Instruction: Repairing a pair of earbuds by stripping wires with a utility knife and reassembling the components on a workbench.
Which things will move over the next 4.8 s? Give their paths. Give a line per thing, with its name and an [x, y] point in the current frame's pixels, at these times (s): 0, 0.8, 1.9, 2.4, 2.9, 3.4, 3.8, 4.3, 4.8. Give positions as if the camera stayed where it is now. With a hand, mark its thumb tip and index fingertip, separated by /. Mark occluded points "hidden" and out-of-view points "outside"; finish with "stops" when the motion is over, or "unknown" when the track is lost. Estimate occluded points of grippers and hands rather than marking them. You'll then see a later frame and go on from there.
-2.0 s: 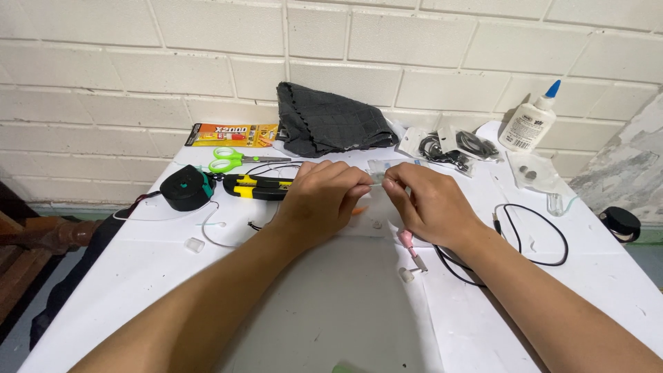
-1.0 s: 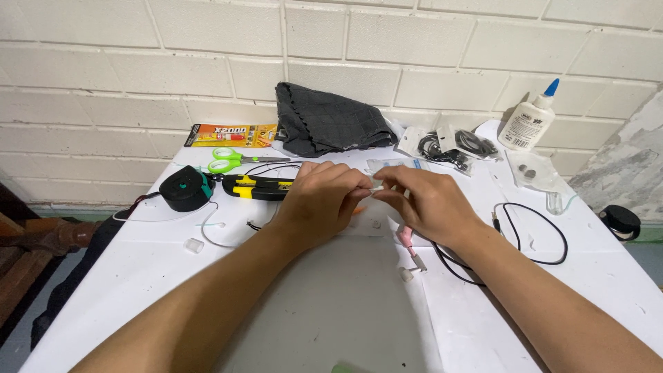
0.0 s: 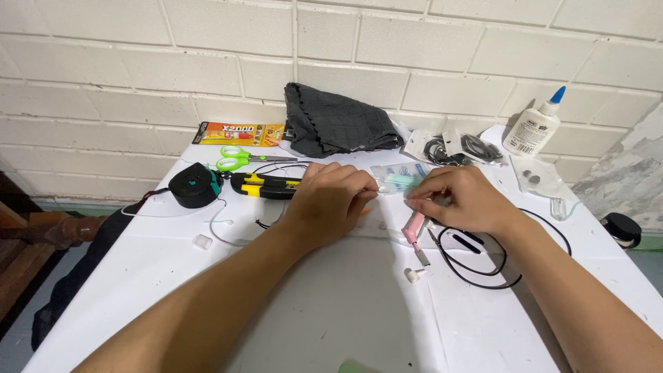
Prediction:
small white earbud housing: hidden [408, 192] [388, 190] stops
right hand: [415, 205]/[410, 199] [414, 205]/[408, 191] [392, 202]/[389, 194] stops

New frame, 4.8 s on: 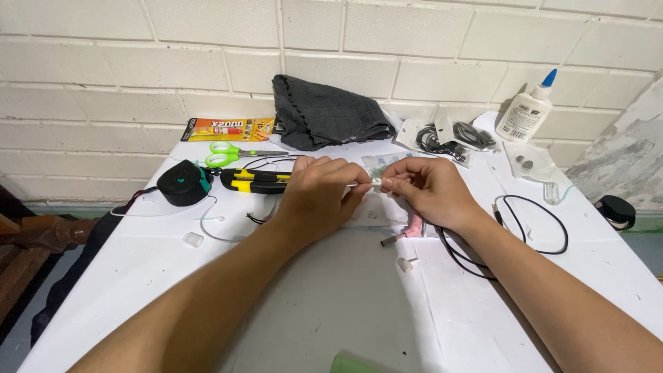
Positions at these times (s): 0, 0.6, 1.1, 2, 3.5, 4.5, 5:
small white earbud housing: [377, 182] [388, 169] [392, 173] [387, 167] [381, 175] [390, 186] hidden
short pale blue wire: [360, 184] [354, 177] [356, 191] [365, 177] [372, 181] [377, 191] [384, 194]
left hand: [364, 180]/[360, 186] [359, 174]/[357, 176] [366, 189]/[369, 191] [367, 185]/[368, 170] [371, 176]/[364, 185] [419, 304]/[417, 284] [434, 355]/[413, 371]
right hand: [382, 188]/[379, 182] [396, 174]/[397, 166] [399, 179]/[395, 163] [394, 170]/[395, 150] [389, 178]/[391, 160] [396, 184]/[393, 183] [417, 235]/[399, 215]

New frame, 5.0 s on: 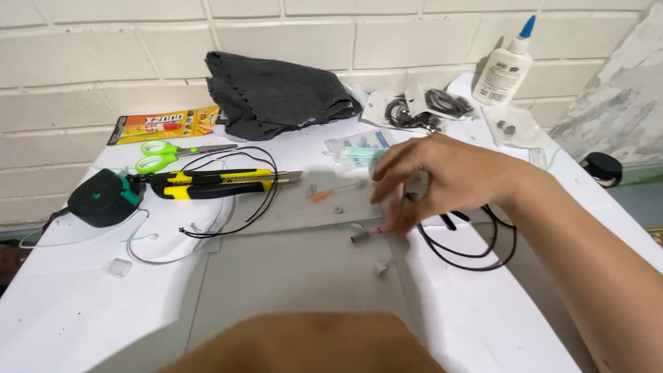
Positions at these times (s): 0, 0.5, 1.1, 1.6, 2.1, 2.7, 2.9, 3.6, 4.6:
pink pen-shaped tool: [395, 210] [403, 185] [381, 164] [408, 155] [432, 177] [418, 143] [399, 158] [323, 102] [329, 135]
left hand: outside outside/[472, 329] [339, 178]/[338, 162] unknown
right hand: [397, 231]/[374, 209] [386, 197]/[383, 198] [368, 173]/[359, 165] [396, 166]/[408, 161] [421, 201]/[429, 200] [404, 159]/[397, 147] [393, 167]/[383, 156] [413, 141]/[408, 139] [358, 194]/[352, 190]

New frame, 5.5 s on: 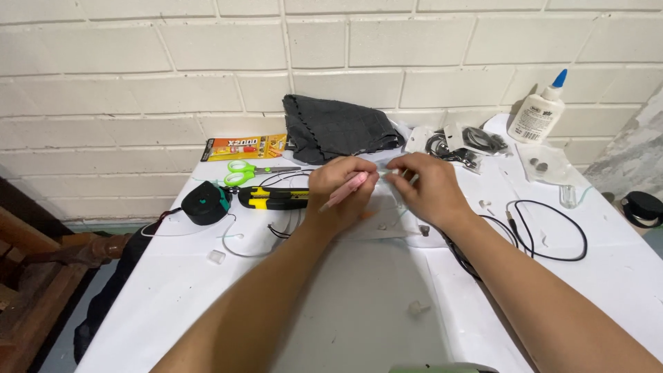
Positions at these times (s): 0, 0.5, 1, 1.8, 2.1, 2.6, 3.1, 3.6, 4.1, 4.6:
left hand: [378, 174]/[379, 168] [379, 176]/[378, 171] [376, 175]/[382, 167] [378, 176]/[382, 168] [380, 180]/[386, 174] [383, 179]/[384, 168] [381, 177]/[383, 166] [380, 178]/[385, 169] [382, 179]/[392, 176] [385, 181]/[391, 173]
right hand: [393, 177]/[389, 167] [384, 178]/[376, 170] [384, 180]/[381, 168] [388, 179]/[384, 166] [392, 176]/[392, 162] [393, 175]/[389, 171] [395, 174]/[389, 175] [392, 172]/[385, 178] [388, 168]/[384, 191] [396, 175]/[388, 171]

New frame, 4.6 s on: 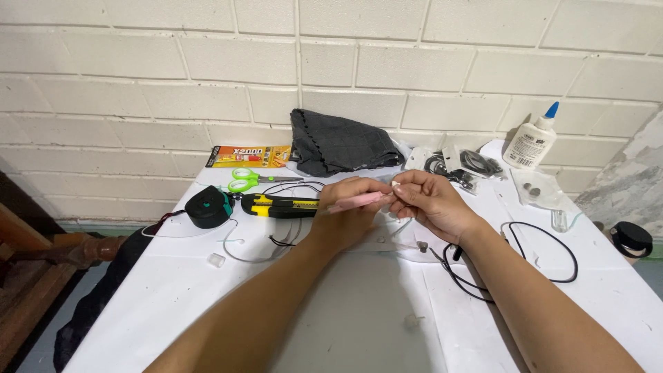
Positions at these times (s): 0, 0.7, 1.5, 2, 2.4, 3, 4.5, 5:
left hand: [386, 194]/[392, 187] [386, 194]/[390, 188] [383, 191]/[388, 189] [387, 195]/[391, 189] [385, 193]/[391, 191] [384, 193]/[392, 191] [393, 202]/[393, 201] [384, 187]/[388, 189]
right hand: [396, 190]/[388, 186] [391, 180]/[384, 199] [389, 180]/[392, 204] [390, 181]/[390, 203] [390, 182]/[392, 203] [388, 184]/[388, 204] [394, 183]/[390, 193] [389, 200]/[386, 187]

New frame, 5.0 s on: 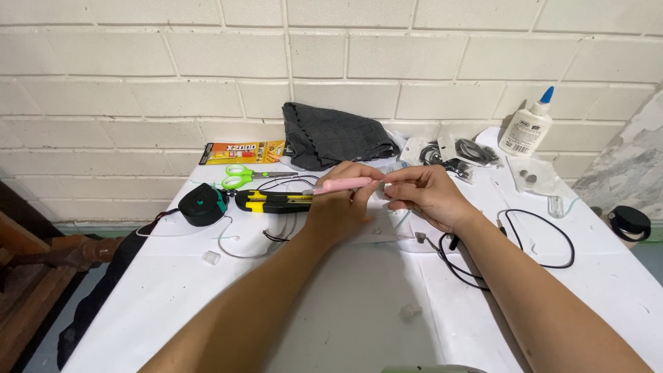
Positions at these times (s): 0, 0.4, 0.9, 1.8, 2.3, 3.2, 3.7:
pink pen-shaped tool: [346, 183] [352, 184] [353, 171] [399, 197] stops
black audio cable: [513, 247] [513, 247] [513, 247] [513, 247] [513, 247] [477, 195] [373, 159]
left hand: [377, 179]/[382, 181] [379, 185]/[381, 178] [377, 176]/[367, 178] [368, 192]/[360, 187] [385, 196]/[385, 192] [428, 219]/[438, 204] [293, 140]/[305, 127]
right hand: [385, 191]/[381, 179] [380, 200]/[379, 184] [385, 200]/[387, 179] [477, 158]/[478, 155] [448, 223]/[451, 211] [457, 187]/[447, 181] [440, 212]/[427, 212]

